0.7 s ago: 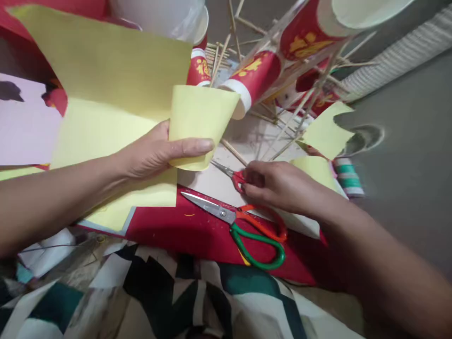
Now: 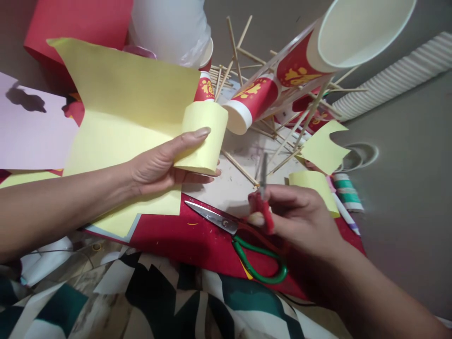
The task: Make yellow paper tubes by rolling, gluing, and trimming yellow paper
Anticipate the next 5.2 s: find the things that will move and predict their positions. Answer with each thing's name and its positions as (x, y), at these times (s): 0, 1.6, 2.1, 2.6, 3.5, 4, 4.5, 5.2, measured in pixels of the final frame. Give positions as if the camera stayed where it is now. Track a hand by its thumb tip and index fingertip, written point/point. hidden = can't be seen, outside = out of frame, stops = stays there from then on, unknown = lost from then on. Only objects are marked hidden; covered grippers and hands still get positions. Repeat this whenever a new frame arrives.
yellow paper cone tube: (202, 137) (218, 174) hidden hidden (237, 227) (225, 230) (237, 232) (232, 248)
small red scissors: (263, 196) (292, 183) (318, 178) (288, 180) (274, 187) (267, 177) (254, 181) (254, 189)
left hand: (210, 130)/(215, 139) (249, 230)/(245, 148) unknown
right hand: (237, 220)/(264, 224) (311, 184)/(254, 182) (338, 178)/(283, 174) (262, 191)/(257, 173) (255, 206)/(237, 180) (258, 188)/(235, 177) (233, 194)/(233, 189) (233, 202)/(228, 196)

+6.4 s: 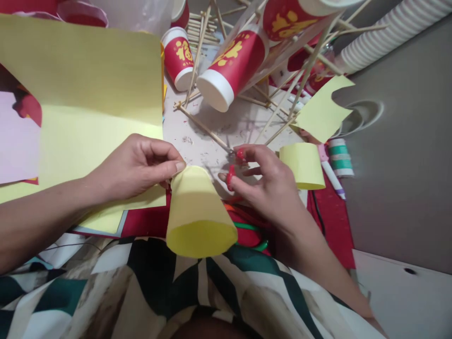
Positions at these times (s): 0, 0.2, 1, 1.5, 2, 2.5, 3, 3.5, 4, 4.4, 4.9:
yellow paper cone tube: (198, 213) (195, 210) (195, 215) (194, 213) (189, 222) (189, 221) (185, 222) (191, 219) (191, 231) (177, 243) (189, 236)
small red scissors: (234, 162) (220, 164) (216, 168) (199, 168) stops
left hand: (188, 169)/(183, 178) (187, 173)/(182, 182) (185, 176)/(184, 184) (183, 178)/(183, 187) (180, 185)/(181, 195) (179, 185)/(165, 200) (179, 193)/(154, 199) (181, 188)/(182, 199) (186, 191)/(183, 202) (188, 196)/(185, 206) (192, 172)/(193, 184)
right hand: (226, 175)/(231, 161) (222, 176)/(227, 166) (218, 181)/(227, 184) (214, 228)/(194, 204) (198, 214)/(186, 202) (201, 214)/(187, 202) (195, 213)/(181, 201) (205, 222)/(193, 197) (198, 186)/(199, 192) (187, 205)/(197, 212) (198, 239)/(186, 190)

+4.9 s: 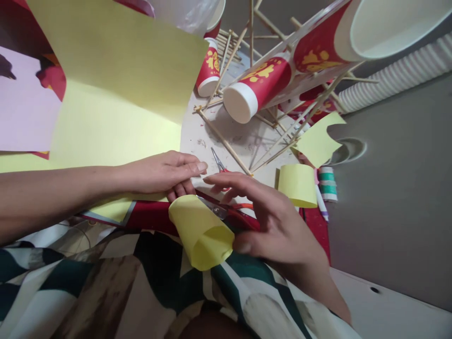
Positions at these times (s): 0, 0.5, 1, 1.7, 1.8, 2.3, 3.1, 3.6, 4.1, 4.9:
yellow paper cone tube: (200, 232) (216, 206) (204, 171) (166, 178) (164, 183) (172, 184) (171, 189) (177, 195) (179, 199) (177, 199)
small red scissors: (220, 164) (220, 164) (222, 169) (225, 174) (243, 176) (316, 163) (228, 193) (216, 196) (213, 198) (217, 199)
left hand: (213, 170)/(207, 183) (212, 144)/(212, 160) (197, 126)/(216, 143) (196, 109)/(214, 152) (200, 116)/(215, 155) (199, 125)/(210, 164) (202, 137)/(208, 167) (204, 145)/(212, 174) (210, 152)/(214, 177) (206, 150)/(211, 175)
right hand: (216, 233)/(208, 185) (241, 201)/(218, 186) (249, 169)/(231, 157) (232, 189)/(237, 190) (241, 188)/(243, 187) (313, 193)/(281, 188) (217, 215)/(232, 217) (217, 211)/(233, 212) (218, 211)/(231, 213) (221, 215)/(241, 220)

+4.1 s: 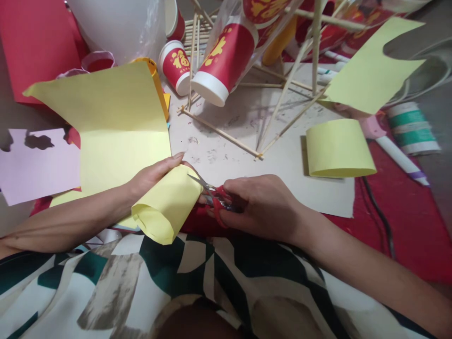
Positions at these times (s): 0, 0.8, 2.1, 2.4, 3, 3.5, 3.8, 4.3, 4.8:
small red scissors: (214, 194) (215, 195) (215, 195) (219, 192) (219, 193) (220, 194) (220, 196) (224, 190) (222, 193)
left hand: (187, 154)/(196, 176) (184, 153)/(195, 175) (192, 159)/(202, 186) (183, 153)/(196, 172) (190, 163)/(196, 179) (187, 162)/(195, 180) (190, 164)/(198, 184) (185, 157)/(189, 175) (187, 160)/(193, 180)
right hand: (217, 207)/(235, 206) (219, 210)/(242, 212) (221, 207)/(233, 214) (223, 203)/(244, 209) (222, 208)/(235, 212) (225, 205)/(243, 213) (225, 208)/(238, 214) (226, 202)/(249, 210) (225, 207)/(243, 211)

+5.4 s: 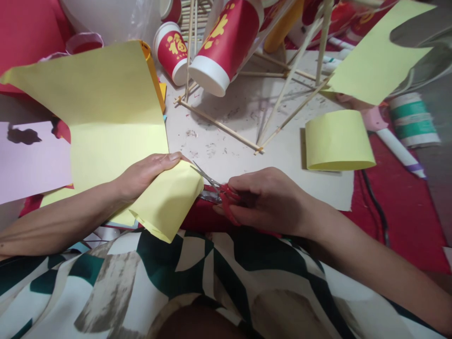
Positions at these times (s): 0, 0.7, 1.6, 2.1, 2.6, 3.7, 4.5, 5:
yellow paper cone tube: (167, 200) (165, 198) (161, 193) (166, 219) (141, 252) (166, 200) hidden hidden
left hand: (187, 154)/(192, 175) (187, 157)/(193, 175) (183, 144)/(190, 170) (184, 161)/(189, 194) (189, 175)/(197, 224) (173, 146)/(203, 168) unknown
right hand: (223, 206)/(240, 209) (223, 203)/(237, 209) (225, 197)/(255, 202) (221, 214)/(242, 215) (225, 214)/(241, 215) unknown

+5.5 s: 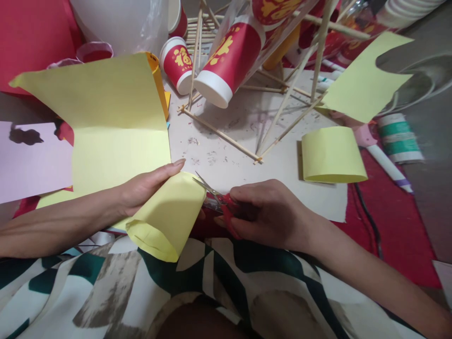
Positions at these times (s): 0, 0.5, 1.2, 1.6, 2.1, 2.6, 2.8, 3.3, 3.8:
left hand: (188, 162)/(209, 188) (189, 166)/(208, 193) (187, 163)/(209, 196) (189, 164)/(207, 196) (188, 164)/(207, 200) (193, 167)/(206, 196) (194, 170)/(205, 189) (196, 170)/(203, 196) (193, 171)/(207, 190)
right hand: (226, 217)/(245, 220) (226, 217)/(247, 220) (228, 215)/(247, 220) (228, 215)/(247, 220) (228, 215)/(245, 222) (227, 219)/(242, 223) (225, 222)/(242, 225) (227, 222)/(239, 231) (228, 221)/(244, 226)

